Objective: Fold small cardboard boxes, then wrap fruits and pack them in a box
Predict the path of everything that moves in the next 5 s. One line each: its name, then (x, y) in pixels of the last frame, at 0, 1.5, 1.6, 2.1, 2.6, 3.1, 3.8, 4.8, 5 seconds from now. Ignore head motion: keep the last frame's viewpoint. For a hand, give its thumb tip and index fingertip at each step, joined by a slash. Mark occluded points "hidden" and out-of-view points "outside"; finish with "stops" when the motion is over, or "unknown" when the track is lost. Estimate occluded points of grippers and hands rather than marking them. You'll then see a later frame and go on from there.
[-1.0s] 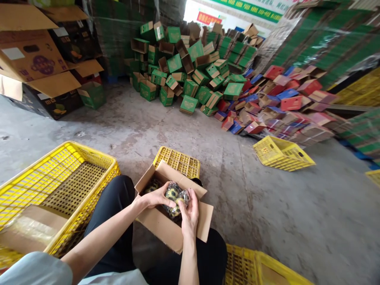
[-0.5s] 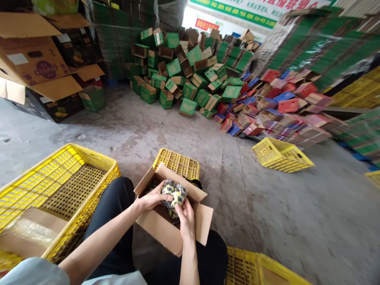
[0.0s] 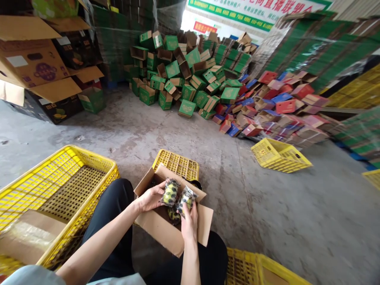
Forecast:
green fruit in black-patterned plastic wrap: (170, 192) (171, 195) (171, 195) (164, 183) (159, 191) hidden hidden (162, 191) (163, 190)
green fruit in black-patterned plastic wrap: hidden (184, 202) (184, 202) (182, 199) (173, 201) (175, 200) (178, 198) (180, 203) (180, 204)
left hand: (166, 192)/(174, 180) (169, 199)/(172, 179) (169, 199)/(172, 180) (167, 194)/(165, 172) (161, 197)/(165, 189) (160, 197)/(167, 194) (165, 199)/(168, 190) (163, 182)/(167, 180) (163, 184)/(166, 181)

